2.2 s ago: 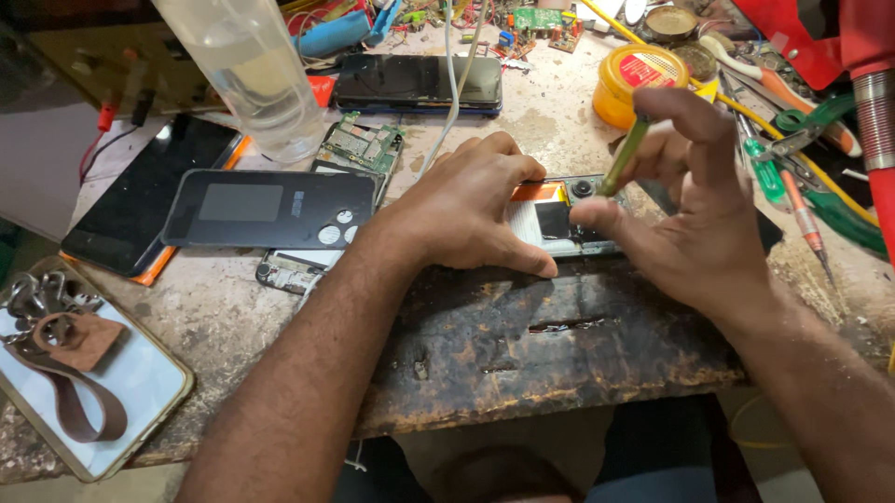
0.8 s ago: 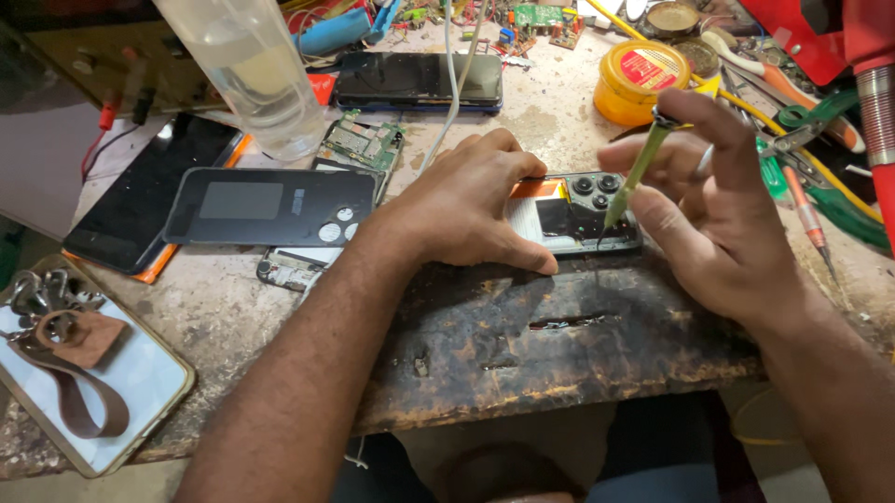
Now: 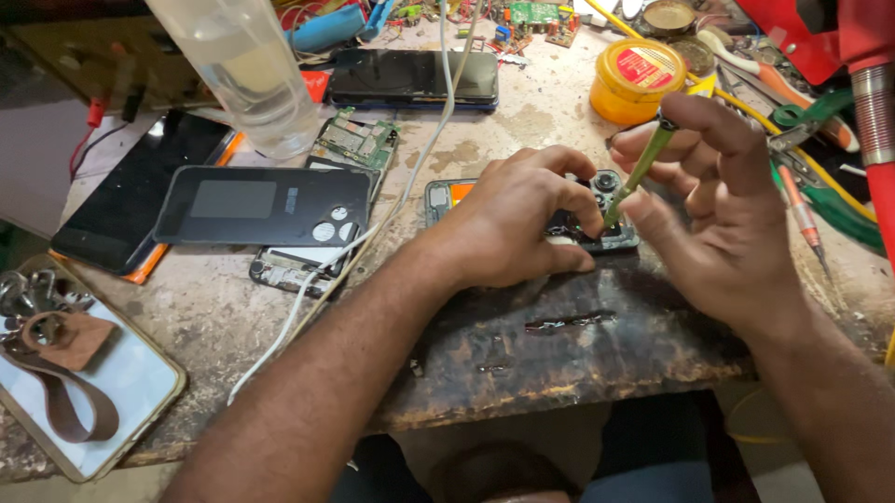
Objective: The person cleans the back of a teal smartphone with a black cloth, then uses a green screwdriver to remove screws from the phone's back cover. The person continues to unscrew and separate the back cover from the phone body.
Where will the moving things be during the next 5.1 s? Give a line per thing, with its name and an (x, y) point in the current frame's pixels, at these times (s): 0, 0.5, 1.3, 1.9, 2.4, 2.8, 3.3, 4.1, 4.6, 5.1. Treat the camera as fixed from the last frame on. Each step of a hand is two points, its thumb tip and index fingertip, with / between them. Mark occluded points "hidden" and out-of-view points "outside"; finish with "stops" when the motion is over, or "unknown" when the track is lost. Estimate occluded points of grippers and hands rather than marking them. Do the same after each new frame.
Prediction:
green screwdriver: (635, 175) (637, 177) (697, 179) (689, 173) (680, 176) (679, 181) (680, 172) (684, 160) (662, 157) (665, 153)
left hand: (585, 272)/(590, 233) (584, 272)/(589, 237) (581, 239)/(592, 228) (608, 281)/(603, 231) (605, 272)/(612, 235) (608, 271)/(613, 234) (604, 273)/(600, 224) (607, 274)/(566, 168) (573, 287)/(552, 174) (461, 300)/(442, 176)
right hand: (627, 198)/(671, 107) (647, 195)/(685, 119) (668, 205)/(758, 121) (679, 181)/(740, 99) (651, 196)/(732, 107) (682, 186)/(731, 110) (670, 193)/(735, 106) (654, 182)/(747, 102) (663, 180)/(707, 98) (659, 167)/(709, 77)

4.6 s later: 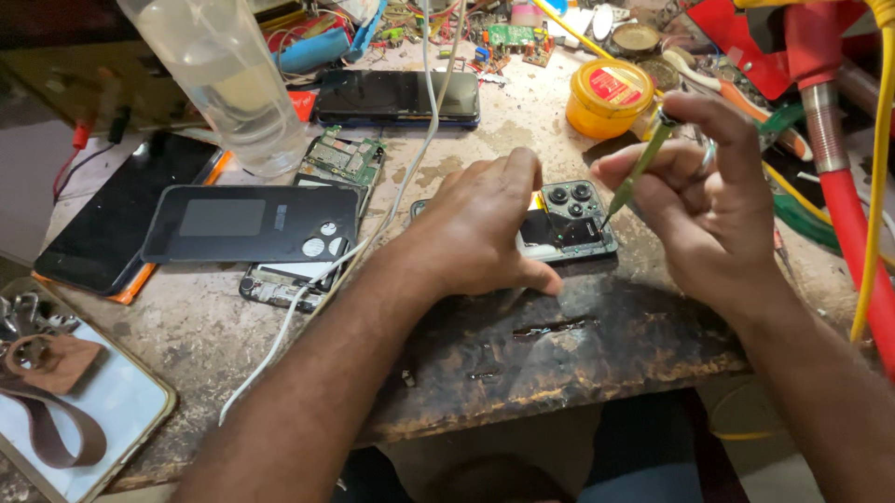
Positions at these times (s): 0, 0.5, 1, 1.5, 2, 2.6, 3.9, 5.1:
teal smartphone with open back: (524, 225) (513, 229) (514, 225) (522, 218) (523, 218) (509, 212) (503, 185) (508, 153)
green screwdriver: (636, 168) (639, 164) (643, 164) (653, 155) (653, 160) (696, 142) (690, 142) (698, 138)
left hand: (558, 294)/(534, 187) (451, 310)/(428, 190) (456, 299)/(432, 202) (469, 284)/(436, 194) (518, 284)/(505, 186) (484, 233)/(488, 197) (479, 152)/(466, 169) (473, 118)/(464, 132)
right hand: (638, 190)/(675, 112) (634, 177)/(675, 93) (629, 178)/(682, 96) (631, 173)/(693, 82) (630, 186)/(700, 84) (684, 154)/(758, 83) (674, 158)/(747, 83) (690, 167)/(709, 110)

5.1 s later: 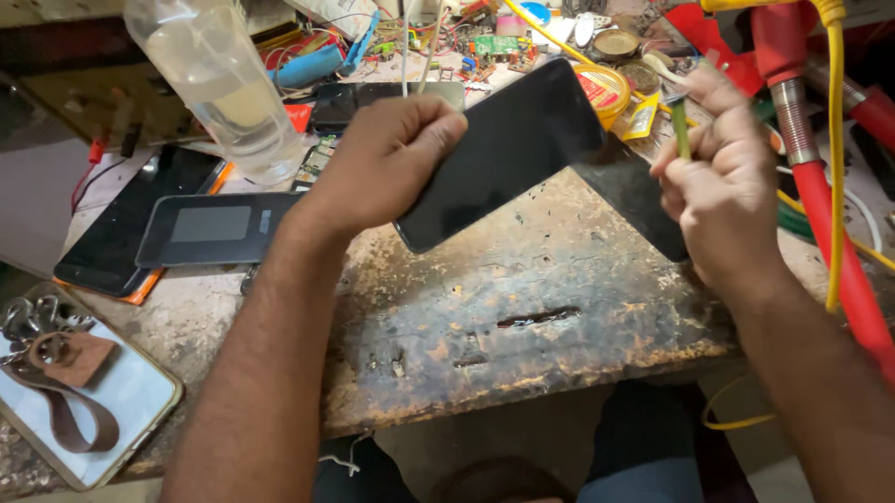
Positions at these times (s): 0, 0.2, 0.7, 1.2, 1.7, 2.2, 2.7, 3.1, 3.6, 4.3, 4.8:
teal smartphone with open back: (496, 156) (488, 119) (485, 109) (476, 101) (484, 100) (489, 92) (484, 116) (486, 115) (471, 95) (479, 106) (521, 228)
green screwdriver: (681, 137) (648, 174) (587, 162) (675, 181) (557, 164) (584, 224) (539, 147) (588, 177) (529, 171) (643, 120) (660, 168)
flat black sheet: (638, 196) (616, 185) (599, 214) (651, 206) (644, 185) stops
left hand: (460, 124)/(454, 138) (437, 91)/(435, 119) (435, 83)/(435, 110) (425, 69)/(426, 98) (429, 74)/(429, 97) (428, 64)/(430, 91) (438, 86)/(435, 106) (438, 87)/(436, 107) (419, 68)/(422, 91) (455, 94)/(440, 93) (495, 263)/(494, 229)
right hand: (675, 165)/(690, 109) (622, 192)/(629, 177) (560, 170)/(566, 155) (643, 206)/(658, 179) (529, 188)/(548, 174) (555, 254)/(559, 224) (520, 164)/(527, 149) (562, 205)/(573, 185) (502, 181)/(510, 162) (605, 113)/(609, 117) (606, 193)/(595, 195)

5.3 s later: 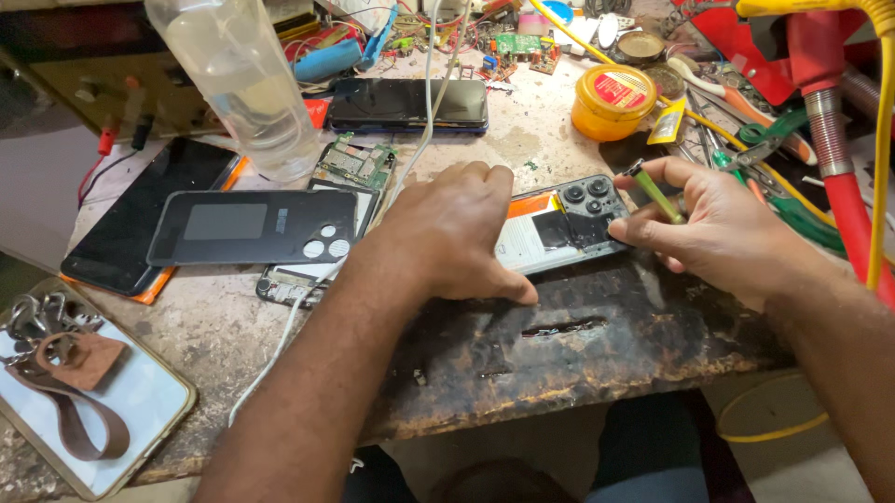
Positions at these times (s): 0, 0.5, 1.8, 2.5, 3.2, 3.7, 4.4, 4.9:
teal smartphone with open back: (531, 232) (549, 226) (561, 226) (561, 224) (564, 221) stops
green screwdriver: (657, 196) (732, 136) (500, 140) (523, 135) (507, 135) (498, 131) (502, 137) (516, 128)
left hand: (528, 303)/(498, 195) (549, 288)/(528, 178) (489, 292)/(456, 199) (484, 286)/(460, 201) (493, 269)/(468, 201) (486, 192)/(483, 189) (476, 186)/(479, 184) (470, 185)/(479, 165)
right hand: (614, 228)/(620, 190) (719, 147)/(726, 121) (493, 151)/(521, 83) (511, 142)/(531, 82) (497, 166)/(489, 60) (506, 150)/(501, 64) (501, 167)/(512, 77) (507, 157)/(532, 62)

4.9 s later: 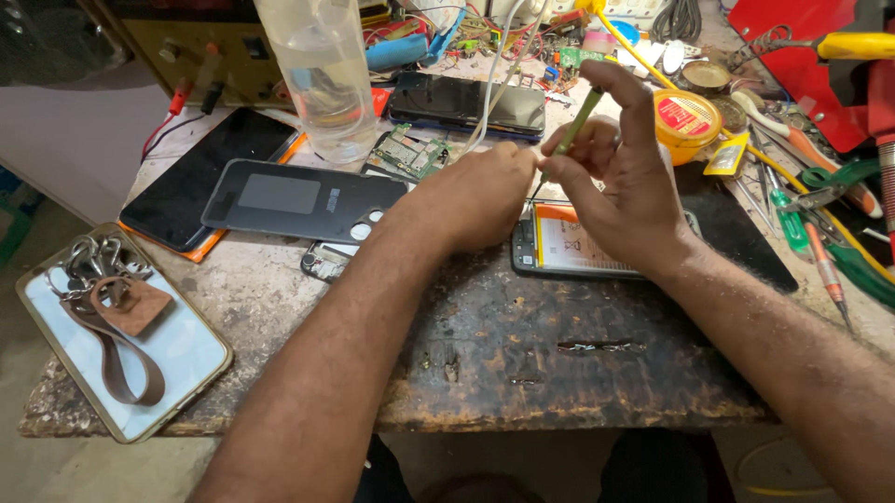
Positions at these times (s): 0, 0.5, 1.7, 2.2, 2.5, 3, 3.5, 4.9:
green screwdriver: (566, 141) (574, 145) (559, 134) (548, 140) (545, 138) (548, 128) (547, 126) (541, 157)
left hand: (508, 192)/(519, 174) (529, 152)/(514, 151) (525, 285)/(514, 193) (525, 285)/(513, 193) (526, 287)/(515, 193) (525, 285)/(513, 193) (523, 285)/(510, 195) (518, 282)/(503, 199)
right hand: (552, 169)/(594, 78) (553, 174)/(599, 75) (544, 159)/(584, 68) (519, 165)/(554, 78) (530, 154)/(548, 65) (533, 149)/(555, 57) (533, 161)/(556, 64) (520, 190)/(543, 90)

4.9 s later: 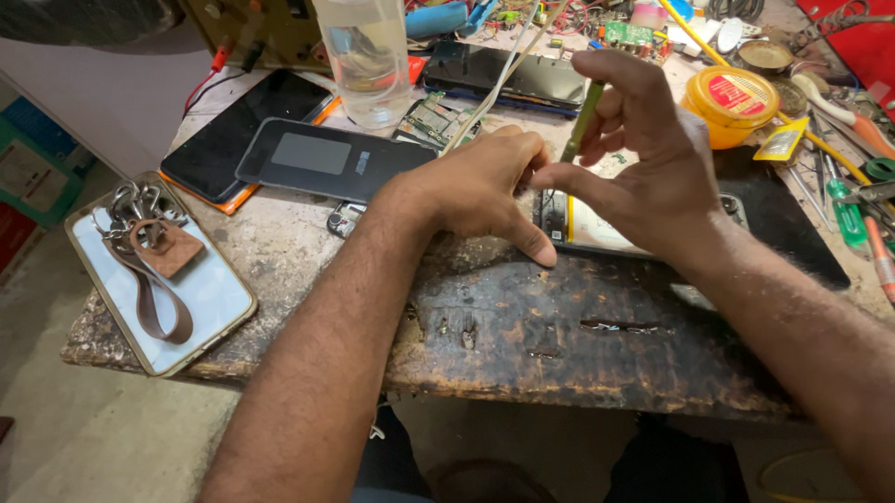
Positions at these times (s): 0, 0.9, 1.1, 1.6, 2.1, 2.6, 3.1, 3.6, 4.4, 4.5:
green screwdriver: (576, 136) (583, 130) (576, 128) (567, 130) (573, 125) (577, 126) (563, 133) (560, 142) stops
left hand: (542, 265)/(533, 181) (556, 243)/(556, 174) (512, 195)/(560, 183) (522, 207)/(544, 180) (540, 253)/(547, 152) (538, 252)/(543, 156) stops
right hand: (551, 170)/(584, 63) (560, 150)/(589, 64) (556, 157)/(592, 65) (561, 148)/(580, 59) (558, 150)/(589, 59) (557, 157)/(596, 64) (556, 168)/(579, 64) (532, 175)/(560, 79) (538, 178)/(560, 75) (537, 173)/(553, 79)

